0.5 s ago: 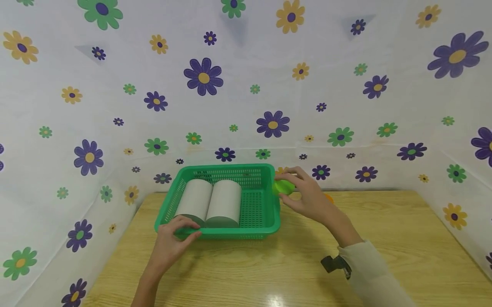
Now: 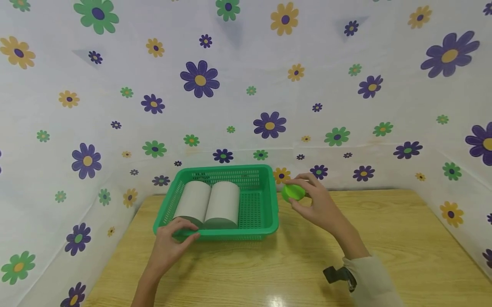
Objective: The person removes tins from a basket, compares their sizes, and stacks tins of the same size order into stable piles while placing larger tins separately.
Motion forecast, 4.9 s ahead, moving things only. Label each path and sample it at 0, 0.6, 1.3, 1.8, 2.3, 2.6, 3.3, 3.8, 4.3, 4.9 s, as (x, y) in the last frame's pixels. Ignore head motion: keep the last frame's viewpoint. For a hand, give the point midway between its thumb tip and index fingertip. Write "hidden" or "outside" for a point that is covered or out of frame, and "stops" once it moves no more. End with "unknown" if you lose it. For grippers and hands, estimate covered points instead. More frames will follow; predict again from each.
small green-lidded tin: (294, 193) (310, 194) (325, 192) (324, 194) stops
right hand: (288, 191) (304, 191) (320, 189) (321, 191) (320, 193) (320, 193) (321, 188) (304, 191) (280, 201) (252, 202)

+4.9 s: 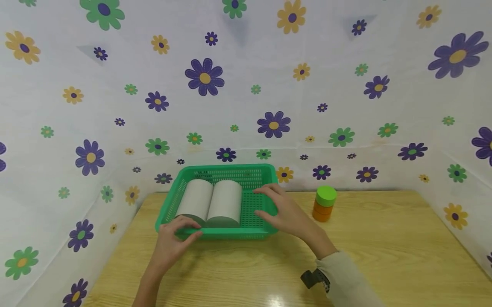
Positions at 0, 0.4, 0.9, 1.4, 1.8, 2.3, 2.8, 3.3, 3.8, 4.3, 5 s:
large white tin: (225, 204) (225, 204) (225, 204) (225, 204) (224, 204) (224, 204) (224, 204) (227, 200) (234, 192) (244, 185) (260, 189)
right hand: (256, 201) (244, 196) (235, 190) (230, 187) (228, 187) (228, 186) (228, 188) (229, 182) (234, 173) (244, 166) (263, 171)

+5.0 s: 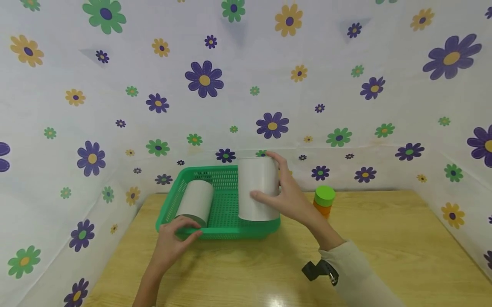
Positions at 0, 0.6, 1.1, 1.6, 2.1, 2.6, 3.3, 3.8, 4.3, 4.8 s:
large white tin: (258, 188) (280, 192) (301, 190) (320, 187) (343, 183) (365, 181) (371, 192) (367, 199) (365, 199) (362, 198)
right hand: (261, 171) (284, 178) (307, 178) (328, 178) (350, 177) (370, 177) (373, 184) (367, 190) (366, 191) (362, 191)

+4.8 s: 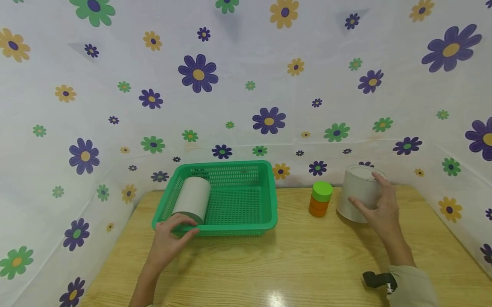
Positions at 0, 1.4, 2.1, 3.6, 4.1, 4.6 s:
right hand: (360, 186) (367, 181) (363, 178) (306, 196) (291, 199) (274, 199)

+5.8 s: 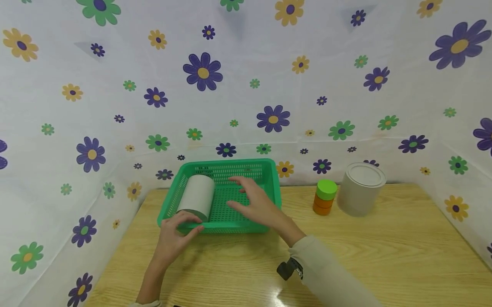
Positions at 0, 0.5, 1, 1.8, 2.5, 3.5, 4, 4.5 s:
large white tin: (197, 198) (197, 198) (197, 198) (196, 198) (195, 198) (194, 198) (200, 194) (214, 185)
right hand: (230, 189) (216, 183) (210, 181) (208, 183) (203, 182) (199, 185) (205, 177) (220, 169)

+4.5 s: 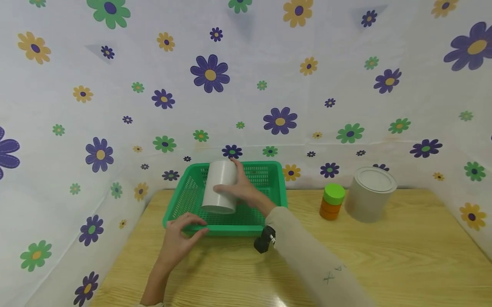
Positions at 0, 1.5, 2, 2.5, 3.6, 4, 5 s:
large white tin: (220, 187) (253, 185) (273, 195) (296, 201) (335, 222) (348, 232) (377, 241)
right hand: (226, 171) (259, 171) (278, 185) (301, 196) (340, 219) (351, 227) (380, 235)

